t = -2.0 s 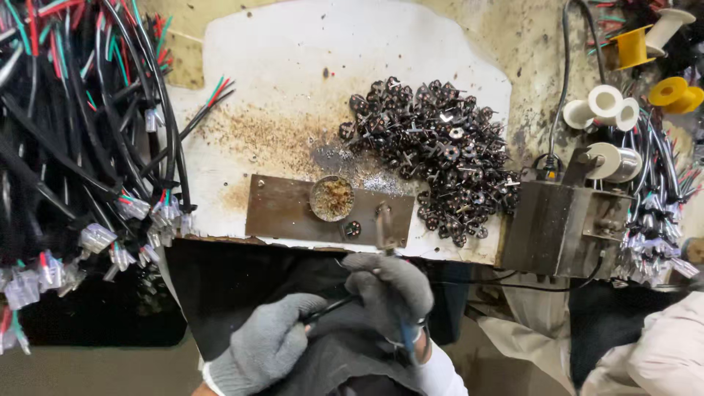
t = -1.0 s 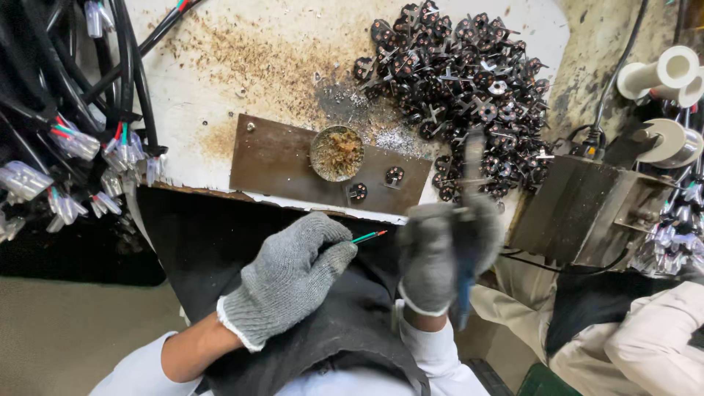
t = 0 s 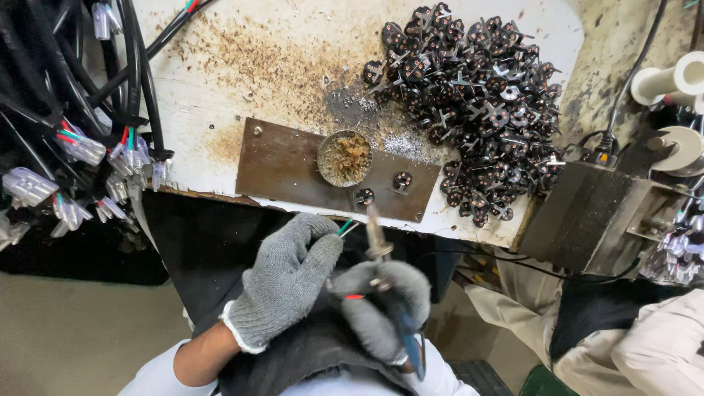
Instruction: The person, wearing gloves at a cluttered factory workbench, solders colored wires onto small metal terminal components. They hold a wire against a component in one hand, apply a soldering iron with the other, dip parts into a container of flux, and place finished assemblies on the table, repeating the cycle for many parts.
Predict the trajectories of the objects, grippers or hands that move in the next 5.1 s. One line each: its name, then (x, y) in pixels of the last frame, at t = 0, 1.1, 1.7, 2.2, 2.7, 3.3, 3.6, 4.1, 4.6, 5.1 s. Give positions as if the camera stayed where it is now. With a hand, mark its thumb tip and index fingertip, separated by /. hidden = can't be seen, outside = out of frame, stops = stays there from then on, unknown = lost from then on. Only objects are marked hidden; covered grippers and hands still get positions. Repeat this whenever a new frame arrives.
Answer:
blue-handled soldering iron: (394, 295) (409, 253) (409, 238) (372, 239) (426, 268) (394, 272) (389, 270) (420, 265) (406, 271) (400, 272)
black cable with colored wires and clear connectors: (310, 253) (317, 264) (297, 209) (294, 227) (298, 241) (298, 240) (307, 239) (311, 240) (311, 234) (311, 234)
small round black terminal component: (364, 197) (364, 197) (364, 197) (351, 202) (340, 202) stops
left hand: (336, 243)/(338, 238) (348, 253)/(343, 245) (338, 184)/(329, 178) (325, 214)/(317, 205) (337, 226)/(330, 215) (337, 225)/(331, 214) (340, 220)/(332, 212) stops
right hand: (354, 297)/(394, 247) (367, 243)/(410, 212) (391, 215)/(384, 211) (353, 215)/(360, 197) (393, 245)/(395, 240) (371, 277)/(378, 247) (366, 279)/(375, 247) (375, 267)/(381, 245) (382, 258)/(387, 237) (372, 273)/(380, 243)

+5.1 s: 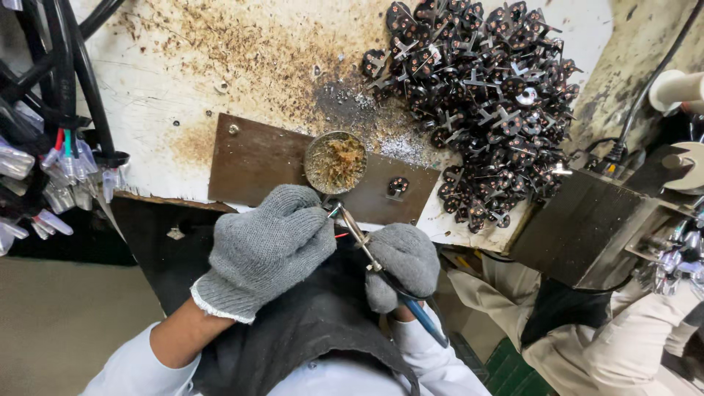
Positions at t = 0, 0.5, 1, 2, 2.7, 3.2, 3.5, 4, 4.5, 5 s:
blue-handled soldering iron: (389, 280) (498, 295) (430, 242) (448, 230) (451, 242) (451, 218) (444, 228) (449, 259) (401, 266) (397, 261)
black cable with colored wires and clear connectors: (294, 242) (296, 239) (299, 234) (305, 233) (303, 231) (305, 234) (304, 233) (300, 256) (298, 278) (301, 271)
small round black terminal component: (332, 206) (334, 204) (334, 205) (337, 197) (337, 199) (338, 200) (336, 199) (337, 217) (347, 244) (344, 231)
left hand: (330, 229)/(324, 217) (332, 227)/(321, 221) (332, 225)/(322, 218) (336, 218)/(325, 210) (334, 220)/(323, 214) (336, 223)/(325, 214) (333, 221)/(323, 213) (322, 266)/(328, 245) (343, 281)/(341, 265) (339, 264)/(336, 251)
right hand: (359, 282)/(369, 247) (426, 234)/(440, 229) (414, 207)/(425, 191) (432, 201)/(447, 195) (421, 214)/(457, 199) (429, 183)/(434, 170) (426, 184)/(440, 174) (403, 224)/(407, 227) (355, 265)/(393, 234) (353, 247)/(398, 224)

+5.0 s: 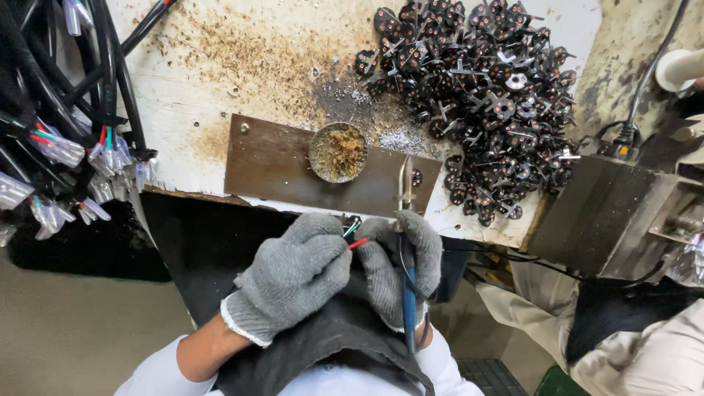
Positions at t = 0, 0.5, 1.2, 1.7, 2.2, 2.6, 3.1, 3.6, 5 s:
blue-handled soldering iron: (407, 255) (414, 218) (368, 233) (373, 237) (374, 241) (373, 241) (428, 267) (437, 254) (413, 270)
black cable with colored wires and clear connectors: (313, 264) (300, 206) (301, 227) (302, 230) (306, 234) (311, 233) stops
small round black terminal component: (352, 224) (353, 219) (354, 212) (339, 197) stops
left hand: (348, 255)/(344, 242) (336, 188)/(324, 182) (330, 217)/(327, 207) (332, 218)/(324, 209) (339, 221)/(327, 212) (340, 219)/(326, 214) (344, 218)/(326, 222) (340, 217)/(324, 217) (344, 220)/(327, 215)
right hand: (365, 244)/(405, 218) (378, 202)/(413, 188) (326, 216)/(343, 203) (349, 211)/(368, 205) (349, 219)/(373, 215) (350, 225)/(368, 213) (393, 257)/(402, 238) (382, 256)/(388, 243) (381, 261)/(385, 240)

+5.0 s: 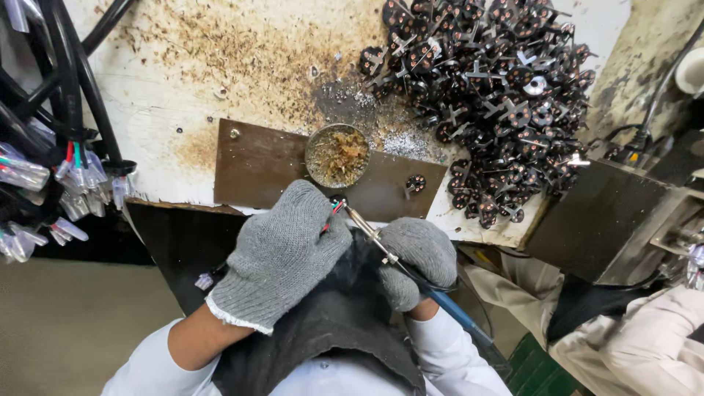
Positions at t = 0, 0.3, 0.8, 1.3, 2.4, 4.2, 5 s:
blue-handled soldering iron: (412, 275) (418, 269) (482, 277) (447, 262) (412, 241) (387, 244) (432, 236)
black cable with colored wires and clear connectors: (310, 242) (310, 239) (310, 234) (298, 236) (273, 228) hidden hidden
small round black terminal component: (338, 202) (337, 202) (339, 199) (341, 199) (311, 195) hidden hidden
left hand: (343, 225)/(324, 221) (343, 224)/(325, 218) (340, 215)/(325, 212) (341, 212)/(324, 214) (309, 207)/(292, 206) unknown
right hand: (380, 266)/(384, 242) (381, 252)/(384, 239) (499, 270)/(483, 239) (434, 213)/(453, 201) (399, 207)/(412, 195) (365, 209)/(372, 196) (412, 207)/(436, 183)

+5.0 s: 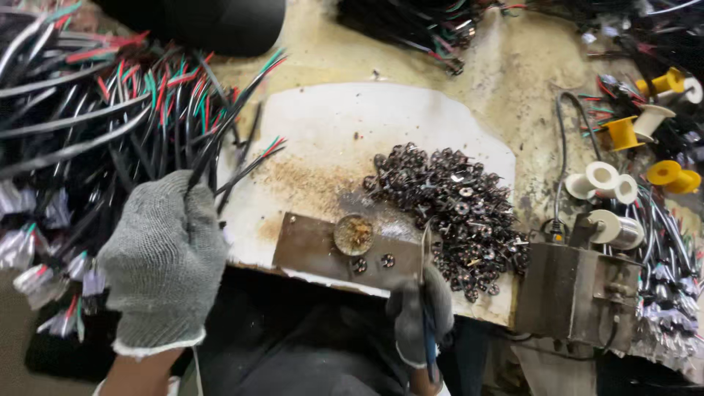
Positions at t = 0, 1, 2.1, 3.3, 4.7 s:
blue-handled soldering iron: (427, 306) (459, 309) (390, 360) (382, 306) (432, 331)
black cable with colored wires and clear connectors: (200, 171) (339, 330) (320, 314) (321, 290) (322, 303)
black cable with colored wires and clear connectors: (212, 171) (312, 195) stops
left hand: (201, 193)/(191, 188) (360, 331)/(357, 324) (339, 306)/(338, 303) (345, 271)/(339, 268) (349, 298)/(342, 284)
right hand: (409, 284)/(422, 264) (415, 307)/(445, 283) (370, 336)/(381, 310) (365, 285)/(367, 276) (396, 326)/(398, 314)

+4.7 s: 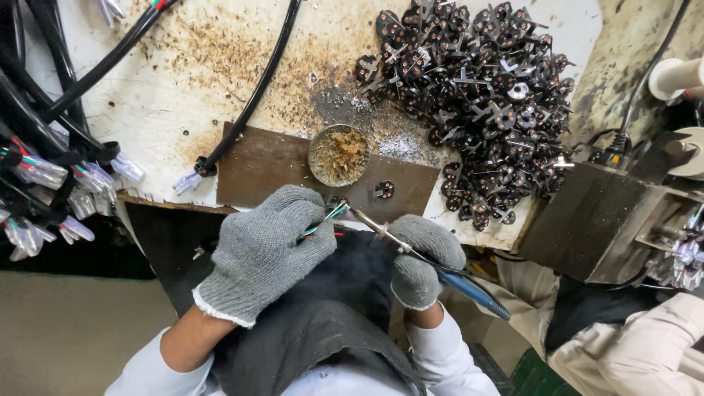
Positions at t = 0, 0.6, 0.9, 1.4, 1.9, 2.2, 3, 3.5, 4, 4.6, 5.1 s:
blue-handled soldering iron: (429, 262) (402, 277) (387, 283) (376, 277) (482, 284) (471, 257) (416, 269) (400, 272) (386, 272) (424, 243) (402, 259)
black cable with colored wires and clear connectors: (293, 239) (293, 238) (284, 239) (279, 241) (294, 229) (298, 233) (299, 239) (306, 273) (297, 272) (304, 228) (248, 237)
small round black terminal component: (338, 205) (336, 206) (330, 205) (325, 203) (339, 202) (338, 200) (333, 196) (349, 222) (342, 221) (343, 210) (304, 207)
left hand: (329, 232)/(319, 213) (331, 232)/(318, 219) (323, 233)/(310, 222) (315, 234)/(307, 218) (330, 227)/(313, 220) (340, 220)/(322, 219) (335, 238)/(325, 215) (347, 270)/(340, 251) (338, 269)/(332, 254) (331, 213)/(321, 211) (303, 208)/(295, 211)
right hand: (387, 255)/(390, 237) (372, 264)/(376, 239) (356, 270)/(360, 250) (355, 264)/(356, 246) (429, 226)/(436, 222) (441, 227)/(453, 217) (377, 245)/(391, 230) (364, 264)/(387, 244) (346, 265)/(363, 247) (405, 224)/(428, 201) (378, 234)/(378, 230)

